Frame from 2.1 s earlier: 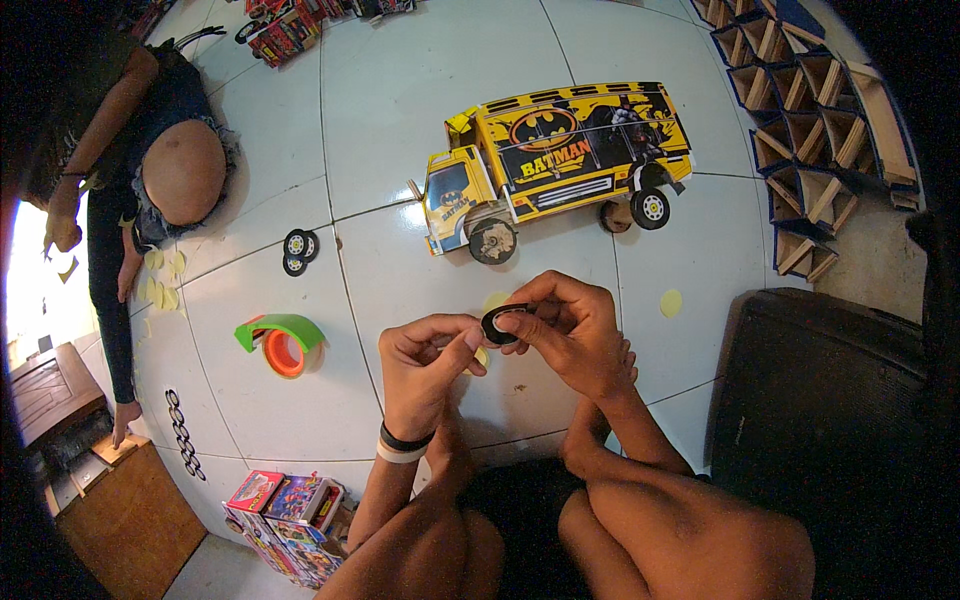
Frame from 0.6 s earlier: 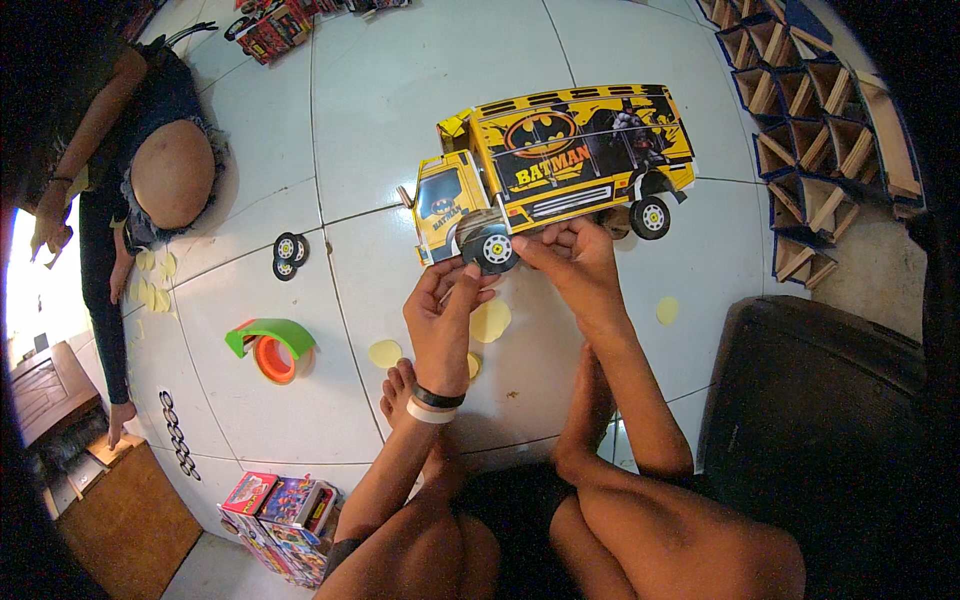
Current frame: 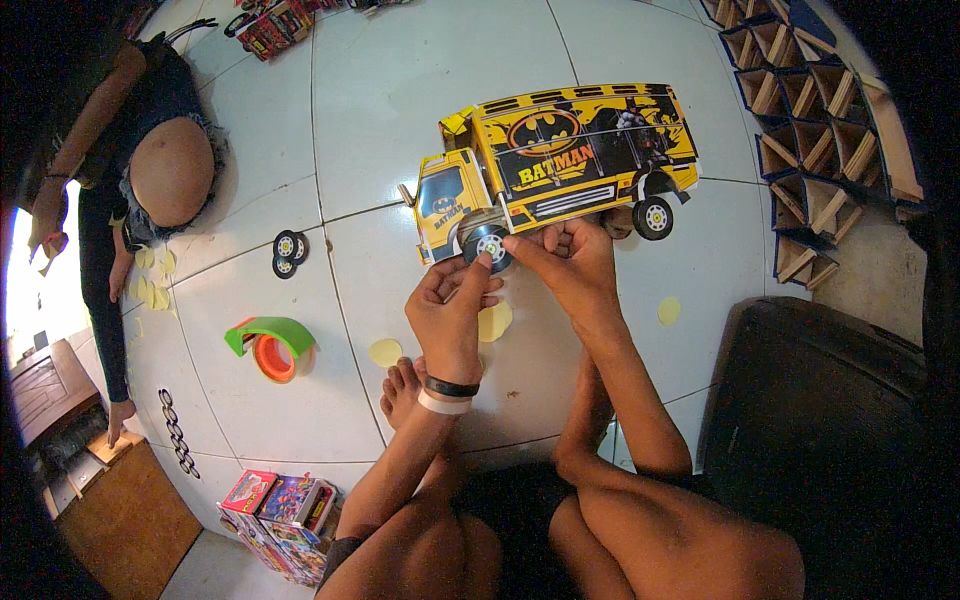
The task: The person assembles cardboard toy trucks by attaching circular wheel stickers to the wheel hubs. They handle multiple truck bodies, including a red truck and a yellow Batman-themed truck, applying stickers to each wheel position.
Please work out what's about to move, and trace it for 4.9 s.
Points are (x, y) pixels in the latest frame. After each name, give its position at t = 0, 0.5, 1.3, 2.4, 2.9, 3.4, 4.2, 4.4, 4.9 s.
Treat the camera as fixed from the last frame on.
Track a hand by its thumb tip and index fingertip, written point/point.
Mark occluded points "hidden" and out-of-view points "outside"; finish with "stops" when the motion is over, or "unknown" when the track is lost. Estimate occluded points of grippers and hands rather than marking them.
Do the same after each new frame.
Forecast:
right hand: (513, 246)/(546, 248) (508, 244)/(541, 250) (525, 246)/(547, 238) (493, 243)/(497, 241) (499, 261)/(504, 237) (496, 269)/(507, 235) (497, 257)/(496, 240) (492, 250)/(488, 228) (498, 264)/(493, 239)

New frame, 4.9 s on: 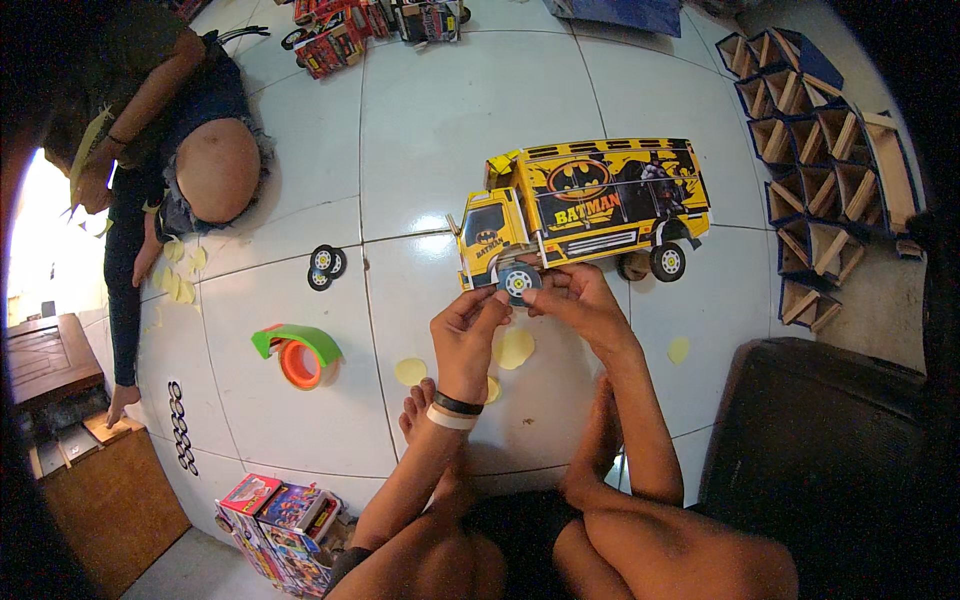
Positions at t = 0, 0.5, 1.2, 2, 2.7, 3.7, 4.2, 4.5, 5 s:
yellow Batman cardboard toy truck: (585, 210) (587, 209) (588, 209) (585, 205) (585, 167) (536, 239) stops
round black wheel sticker: (322, 258) (322, 258) (322, 258) (322, 258) (322, 258) (333, 289) (512, 368) (530, 359) (524, 345)
left hand: (503, 297)/(502, 290) (497, 295)/(502, 290) (502, 326)/(515, 322) (506, 349)/(519, 348) (487, 353)/(501, 352) (319, 291)/(318, 287) (472, 388)/(481, 374) (493, 389)/(497, 367) (488, 367)/(490, 348)
right hand: (528, 295)/(524, 272) (515, 268)/(518, 260) (571, 266)/(594, 252) (567, 257)/(577, 240) (627, 189)/(648, 154) (555, 332)/(549, 333) (497, 375)/(503, 367) (512, 370)/(519, 368) (510, 356)/(518, 356)

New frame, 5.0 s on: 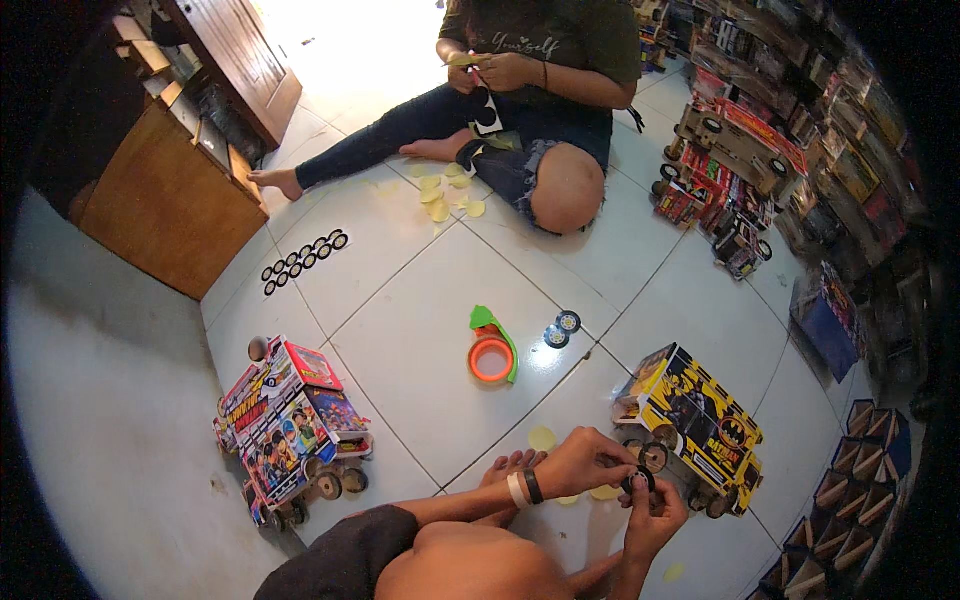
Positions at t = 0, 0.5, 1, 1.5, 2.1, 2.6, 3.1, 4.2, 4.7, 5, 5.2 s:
round black wheel sticker: (639, 480) (645, 483) (646, 490) (642, 492) (648, 494) (650, 490) (642, 487) (630, 485) (658, 472) (647, 455) (647, 454)
round yellow backing paper: hidden hidden hidden hidden hidden hidden hidden (601, 482) (568, 492) stops
left hand: (628, 472)/(632, 463) (633, 476)/(634, 469) (633, 480)/(636, 480) (630, 484)/(628, 481) (636, 486)/(634, 482) (628, 475)/(629, 474) (632, 475)/(630, 474) (614, 478)/(615, 483) (586, 473)/(589, 462) (635, 448)/(635, 440) (636, 451)/(635, 441)
right hand: (640, 477)/(639, 481) (645, 478)/(644, 483) (647, 485)/(646, 490) (642, 488)/(642, 495) (649, 490)/(648, 495) (653, 487)/(648, 484) (642, 486)/(641, 480) (629, 489)/(637, 478) (668, 480)/(668, 476) (655, 466)/(668, 470) (655, 463)/(667, 475)

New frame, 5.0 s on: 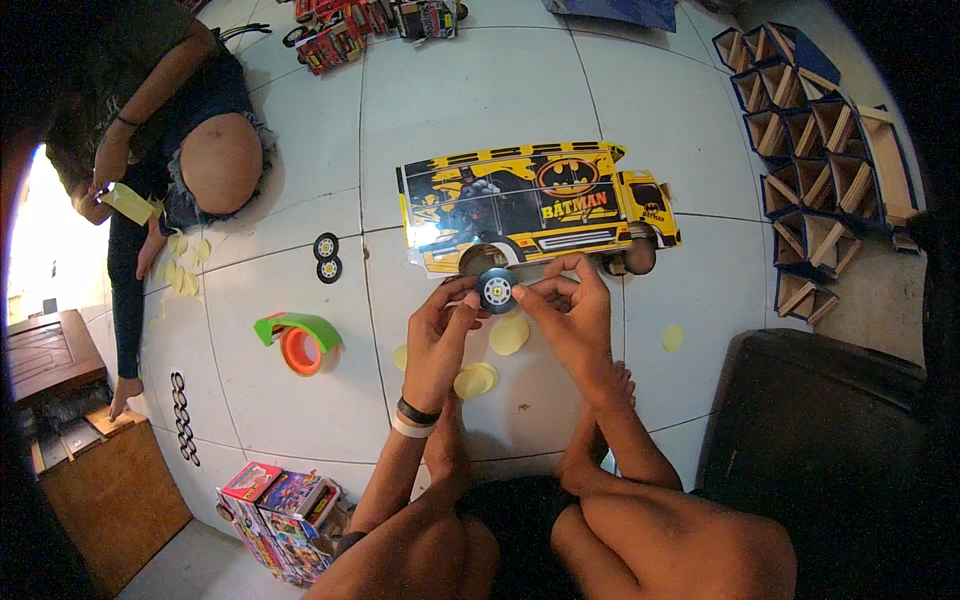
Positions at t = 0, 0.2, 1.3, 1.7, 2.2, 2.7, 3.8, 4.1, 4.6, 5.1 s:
yellow Batman cardboard toy truck: (534, 211) (534, 211) (534, 211) (534, 211) (533, 211) (532, 212) (517, 200) stops
round black wheel sticker: (497, 289) (495, 289) (498, 289) (496, 288) (495, 288) (496, 292) (447, 262) stops
round black wheel sticker: (326, 246) (326, 246) (326, 246) (326, 246) (326, 246) (326, 246) (324, 243) (407, 305) (517, 347) (508, 343)
left hand: (475, 297)/(477, 283) (482, 298)/(480, 282) (497, 291)/(486, 277) (490, 306)/(485, 279) (491, 305)/(491, 279) (474, 300)/(485, 280) (313, 247)/(306, 244) (378, 315)/(378, 304) (498, 353)/(499, 336) (488, 342)/(493, 328)
right hand: (520, 289)/(541, 277) (516, 288)/(544, 284) (537, 291)/(548, 289) (506, 286)/(506, 284) (513, 290)/(505, 283) (488, 272)/(489, 281) (559, 316)/(548, 318) (516, 350)/(515, 341) (506, 349)/(508, 341) (509, 340)/(511, 331)

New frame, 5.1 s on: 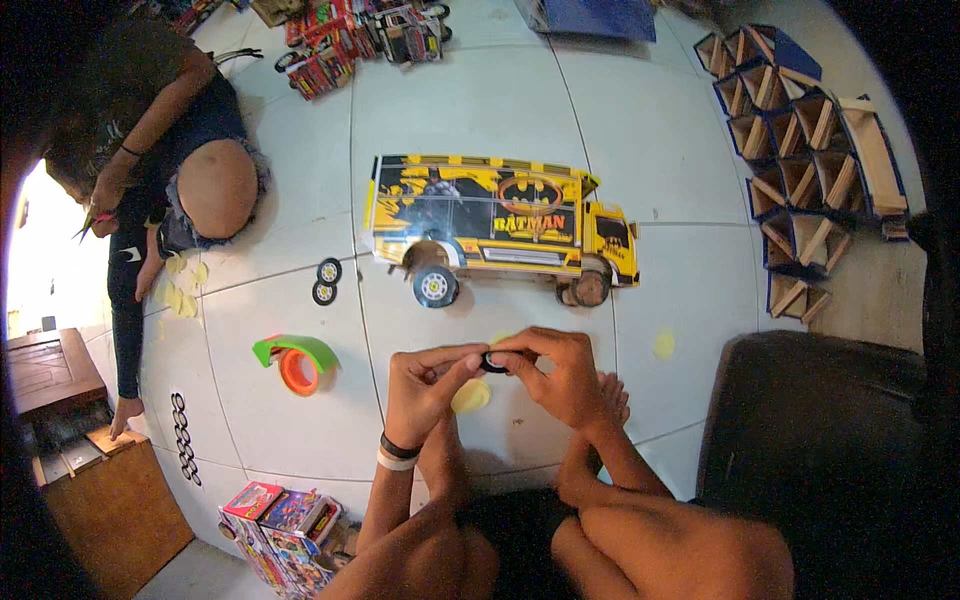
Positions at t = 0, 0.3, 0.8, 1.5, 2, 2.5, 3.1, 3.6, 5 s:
round black wheel sticker: (495, 361) (496, 368) (497, 368) (501, 363) (503, 358) (539, 338) (536, 350) stops
left hand: (477, 361)/(481, 347) (482, 366)/(486, 353) (488, 365)/(492, 356) (491, 361)/(491, 347) (496, 360)/(494, 345) (485, 337)/(488, 333) (500, 354)/(502, 346) stops
right hand: (497, 358)/(498, 350) (499, 363)/(499, 353) (502, 365)/(504, 351) (509, 360)/(511, 347) (512, 362)/(513, 347) (533, 334)/(537, 325) (528, 347)/(526, 336) (522, 350)/(520, 339) (520, 351)/(517, 339)

